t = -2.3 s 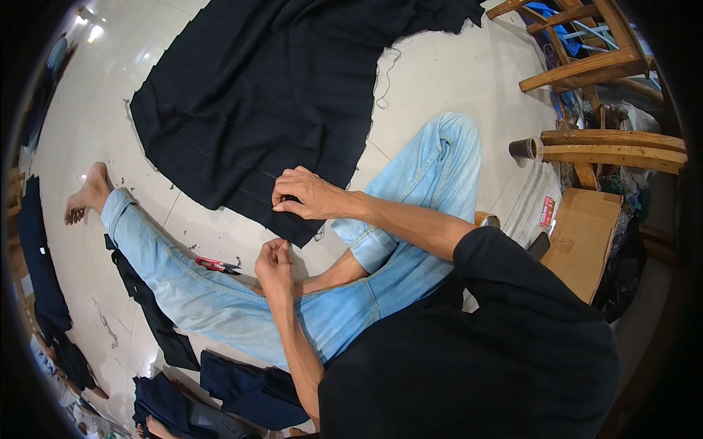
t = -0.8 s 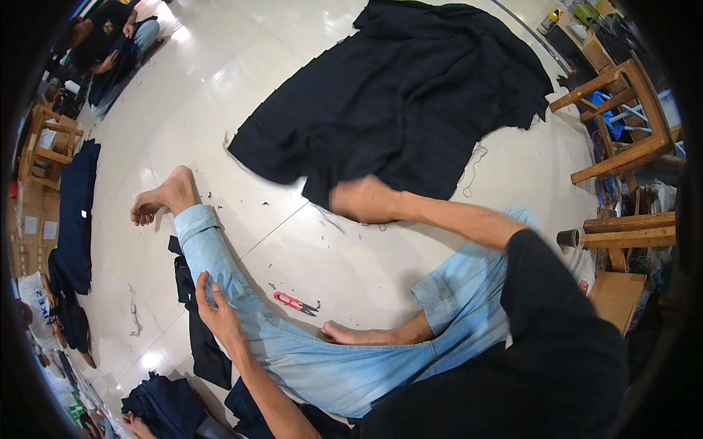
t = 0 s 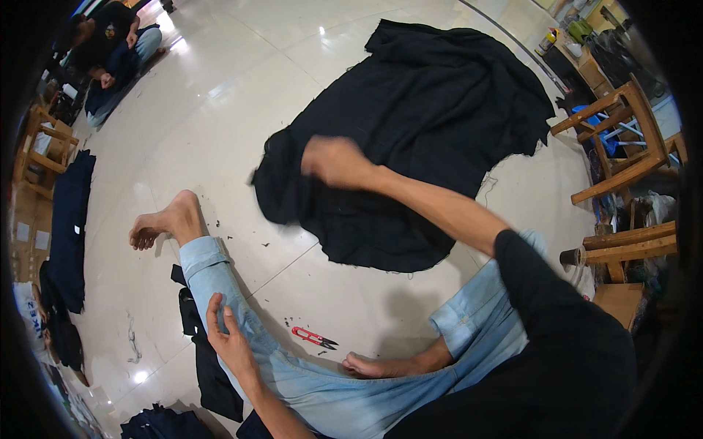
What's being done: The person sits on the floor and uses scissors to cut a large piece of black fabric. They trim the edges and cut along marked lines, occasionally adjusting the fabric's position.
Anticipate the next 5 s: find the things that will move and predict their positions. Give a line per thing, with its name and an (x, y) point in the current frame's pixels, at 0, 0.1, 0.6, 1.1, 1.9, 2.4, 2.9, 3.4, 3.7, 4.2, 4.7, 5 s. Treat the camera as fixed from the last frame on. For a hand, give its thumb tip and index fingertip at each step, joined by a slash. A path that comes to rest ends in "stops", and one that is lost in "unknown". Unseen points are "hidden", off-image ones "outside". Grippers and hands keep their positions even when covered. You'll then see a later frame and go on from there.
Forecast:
large black fabric: (412, 126) (412, 120) (430, 110) (426, 141) (448, 137) (457, 136) (441, 139) (435, 144) (447, 147) (430, 153) (394, 141) (422, 145)
red thread snips: (314, 338) (314, 338) (314, 338) (314, 338) (371, 287) (512, 199) stops
left hand: (226, 309)/(219, 296) (227, 306)/(222, 293) (226, 312)/(220, 299) (179, 364)/(172, 348) (274, 316)/(272, 303) (285, 244)/(285, 253) (316, 234)/(312, 216) (242, 203)/(219, 187) (343, 220)/(311, 202) (302, 215)/(270, 198) (311, 190)/(283, 172) (321, 249)/(298, 229)
right hand: (313, 168)/(311, 166) (319, 169)/(319, 168) (318, 160)/(317, 157) (352, 277)/(342, 266) (391, 291)/(392, 282) (467, 221)/(467, 212) (345, 253)/(351, 247) (582, 176)/(582, 177) (595, 171)/(600, 176) (421, 236)/(414, 214) (435, 157)/(424, 144) (556, 183)/(565, 179)

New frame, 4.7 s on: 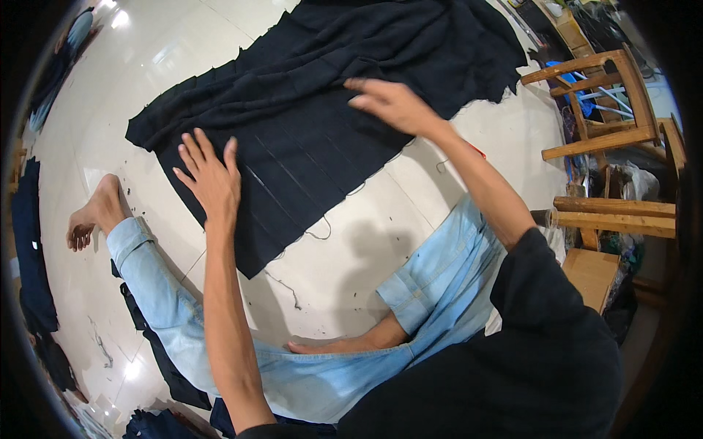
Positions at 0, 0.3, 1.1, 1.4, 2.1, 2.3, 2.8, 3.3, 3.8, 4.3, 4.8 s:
large black fabric: (335, 82) (365, 84) (390, 78) (395, 68) (384, 77) (387, 72) (368, 64) (402, 78) (379, 88) (378, 79) (386, 66)
red thread snips: (479, 153) (479, 153) (479, 153) (472, 149) (491, 118) (484, 109) (451, 106) (521, 135) (474, 90) (446, 94) (438, 87)
left hand: (234, 147)/(204, 131) (251, 214)/(225, 194) (275, 224)/(247, 201) (324, 154)/(307, 123) (330, 135)/(308, 95) (355, 124)/(325, 93) (204, 172)/(189, 138) (211, 234)/(185, 197) (272, 104)/(249, 86) (301, 89)/(284, 59) (203, 144)/(179, 119)
right hand: (380, 98)/(368, 83) (532, 138)/(543, 136) (508, 156)/(509, 148) (469, 156)/(467, 151) (477, 113)/(468, 121) (470, 110)/(462, 112) (434, 107)/(443, 94) (518, 141)/(516, 134) (474, 95)/(468, 82) (444, 99)/(440, 80) (367, 140)/(355, 113)

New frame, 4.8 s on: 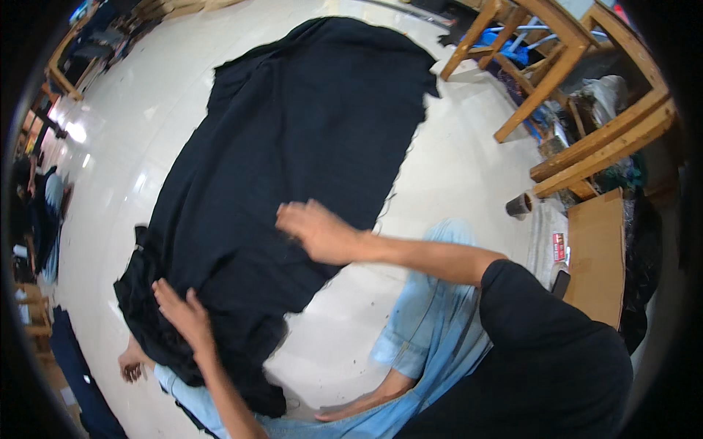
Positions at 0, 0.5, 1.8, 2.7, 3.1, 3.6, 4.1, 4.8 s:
large black fabric: (286, 165) (264, 204) (283, 202) (290, 210) stops
red thread snips: (340, 153) (331, 149) (345, 263) (375, 279) (366, 275) stops
left hand: (188, 290)/(160, 279) (250, 340)/(214, 314) (319, 272)/(333, 276) (343, 291)/(347, 293) stops
right hand: (299, 240)/(279, 224) (341, 149)/(327, 136) (341, 269)/(344, 261) (369, 261)/(367, 287) (358, 259)/(360, 285) (360, 255)/(362, 281) stops

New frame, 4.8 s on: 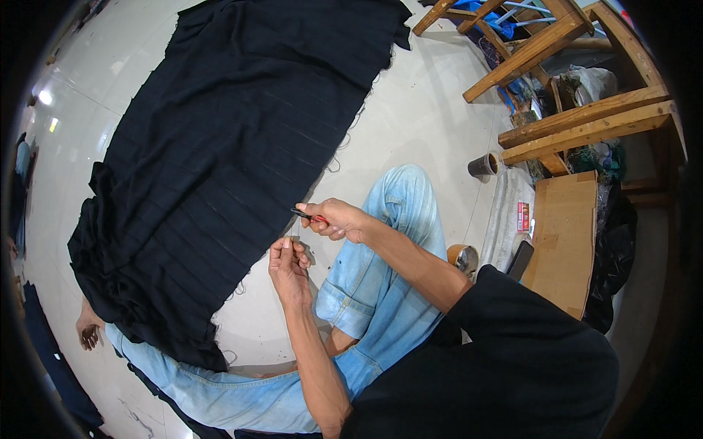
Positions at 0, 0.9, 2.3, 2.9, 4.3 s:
red thread snips: (310, 216) (300, 219) (319, 223) (305, 218) (296, 254)
right hand: (300, 203)/(306, 225) (286, 226)/(300, 240) (305, 227)/(315, 230) (286, 227)/(299, 241) (297, 245)/(298, 271)

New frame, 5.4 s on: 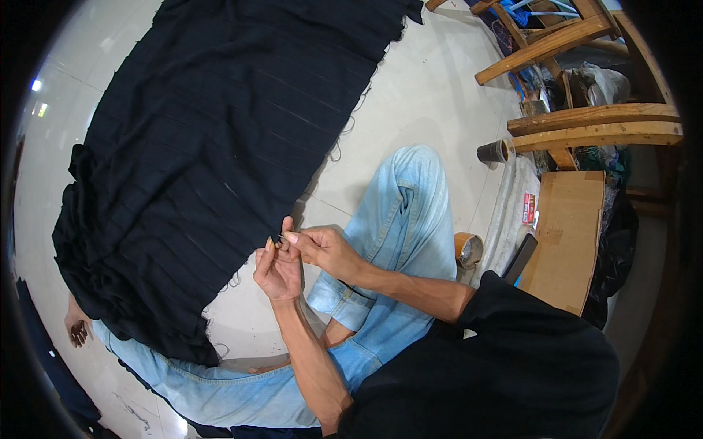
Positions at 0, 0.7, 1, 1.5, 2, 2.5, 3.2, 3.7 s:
red thread snips: (290, 240) (290, 240) (289, 239) (300, 241) (302, 215) (297, 210) (337, 203) hidden
left hand: (267, 245)/(276, 239) (268, 248)/(273, 241) (267, 246)/(272, 241) (267, 247)/(275, 243) (274, 238)/(273, 254) (270, 240)/(272, 250) unknown
right hand: (290, 236)/(297, 258) (292, 236)/(287, 252) (291, 236)/(291, 256) (297, 240)/(300, 255) (282, 218)/(295, 235) (280, 213)/(299, 226) (320, 204)/(324, 212) (291, 183)/(300, 179)

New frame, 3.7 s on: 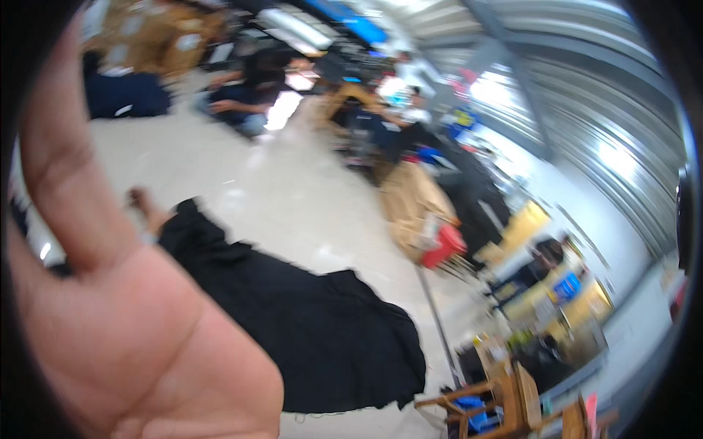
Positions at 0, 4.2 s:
left hand: (201, 372)/(142, 115) (164, 418)/(99, 289)
right hand: (276, 406)/(278, 410) outside/(447, 435)

